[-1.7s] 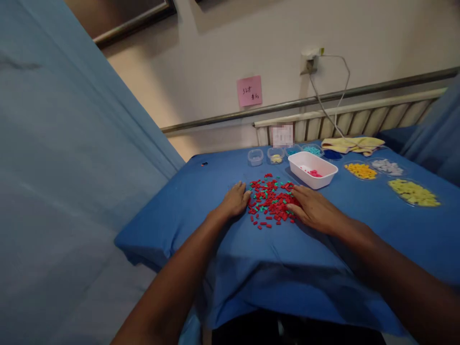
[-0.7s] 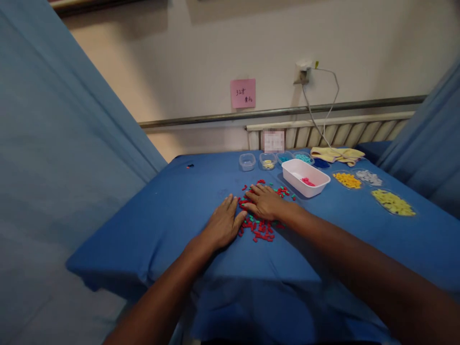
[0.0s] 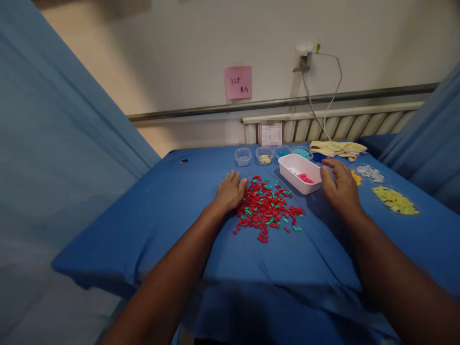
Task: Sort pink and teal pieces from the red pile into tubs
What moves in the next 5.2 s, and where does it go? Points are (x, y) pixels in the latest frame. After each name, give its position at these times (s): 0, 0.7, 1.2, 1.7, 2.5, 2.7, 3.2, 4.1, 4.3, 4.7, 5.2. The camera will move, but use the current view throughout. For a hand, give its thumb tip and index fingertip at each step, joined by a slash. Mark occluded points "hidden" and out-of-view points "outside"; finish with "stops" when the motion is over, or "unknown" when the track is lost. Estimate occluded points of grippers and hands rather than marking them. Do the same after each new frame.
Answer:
white plastic tub with pink pieces: (300, 173) (300, 175) (298, 168) (226, 160) (224, 161) (223, 161) (225, 158) stops
clear plastic tub: (243, 156) (243, 156) (243, 156) (243, 159) (244, 163) (275, 163) (298, 177) stops
left hand: (247, 180)/(239, 174) (219, 166)/(229, 172) (214, 166)/(225, 169) (194, 171)/(198, 167) unknown
right hand: (320, 169)/(316, 161) (322, 184)/(314, 178) (307, 188)/(307, 185) (233, 170)/(234, 169) (250, 168)/(248, 166) (282, 173)/(280, 170) (305, 187)/(303, 182) (305, 211)/(299, 215) (305, 216)/(301, 219) (304, 215)/(303, 219) (307, 219)/(299, 220)

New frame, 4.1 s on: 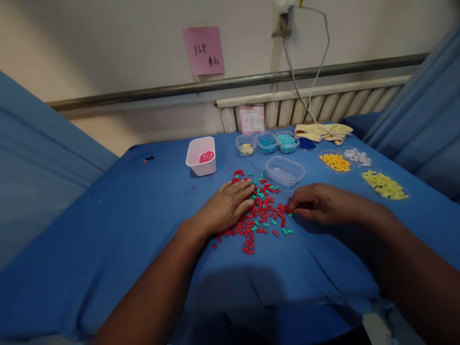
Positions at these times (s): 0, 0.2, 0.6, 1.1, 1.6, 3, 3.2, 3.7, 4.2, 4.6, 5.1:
left hand: (253, 201)/(258, 187) (225, 173)/(232, 171) (206, 162)/(216, 171) (209, 164)/(217, 172) (212, 167)/(219, 174) (214, 169)/(220, 176) (215, 169)/(220, 176) (216, 170)/(222, 178) stops
right hand: (295, 212)/(289, 216) (295, 216)/(291, 220) (295, 215)/(294, 219) (298, 221)/(289, 223) (296, 237)/(289, 237) (296, 178)/(291, 177) (277, 203)/(270, 203) (279, 209)/(274, 211) (280, 213)/(268, 210) (276, 212)/(271, 217) (278, 210)/(268, 210)

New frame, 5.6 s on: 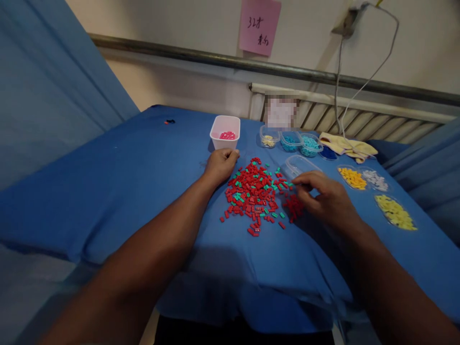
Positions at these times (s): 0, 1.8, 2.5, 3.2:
right hand: (300, 190)/(291, 186) (319, 174)/(315, 171) (268, 216)/(261, 218) (277, 200)/(275, 202)

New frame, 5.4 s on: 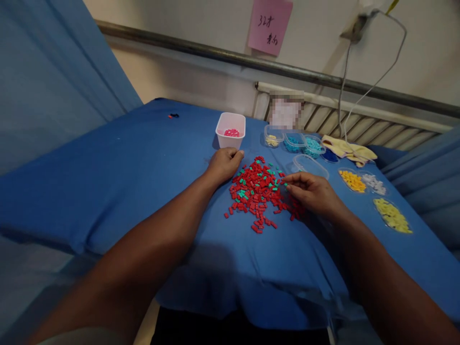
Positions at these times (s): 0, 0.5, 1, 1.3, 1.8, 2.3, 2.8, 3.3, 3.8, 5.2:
right hand: (285, 187)/(283, 182) (320, 167)/(318, 163) (286, 181)/(274, 174) (288, 170)/(278, 167) (280, 176)/(272, 173) (285, 175)/(279, 174) (305, 166)/(297, 162) (260, 190)/(249, 194) (281, 178)/(271, 177) (283, 192)/(280, 192)

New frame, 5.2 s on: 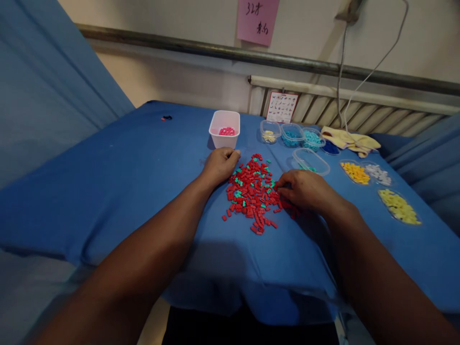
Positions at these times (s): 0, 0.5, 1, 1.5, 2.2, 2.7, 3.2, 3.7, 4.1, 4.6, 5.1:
right hand: (283, 190)/(280, 190) (277, 184)/(276, 186) (276, 186)/(273, 186) (279, 191)/(271, 189) (290, 170)/(284, 165) (279, 176)/(272, 172) (304, 161)/(298, 156) (276, 187)/(268, 187) (272, 188)/(260, 186) (277, 188)/(270, 187) (310, 161)/(305, 155)

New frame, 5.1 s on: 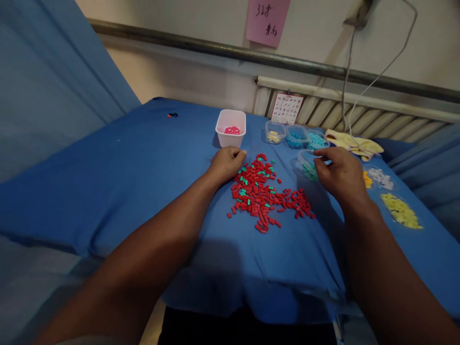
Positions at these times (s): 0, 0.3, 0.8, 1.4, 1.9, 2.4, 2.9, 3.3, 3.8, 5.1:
right hand: (315, 162)/(310, 156) (275, 196)/(263, 189) (278, 193)/(266, 191) (284, 178)/(278, 175) (292, 177)/(287, 175) (272, 207)/(262, 206) (269, 199)/(259, 199) (261, 203)/(255, 206) (253, 205)/(250, 207) (256, 192)/(241, 191)

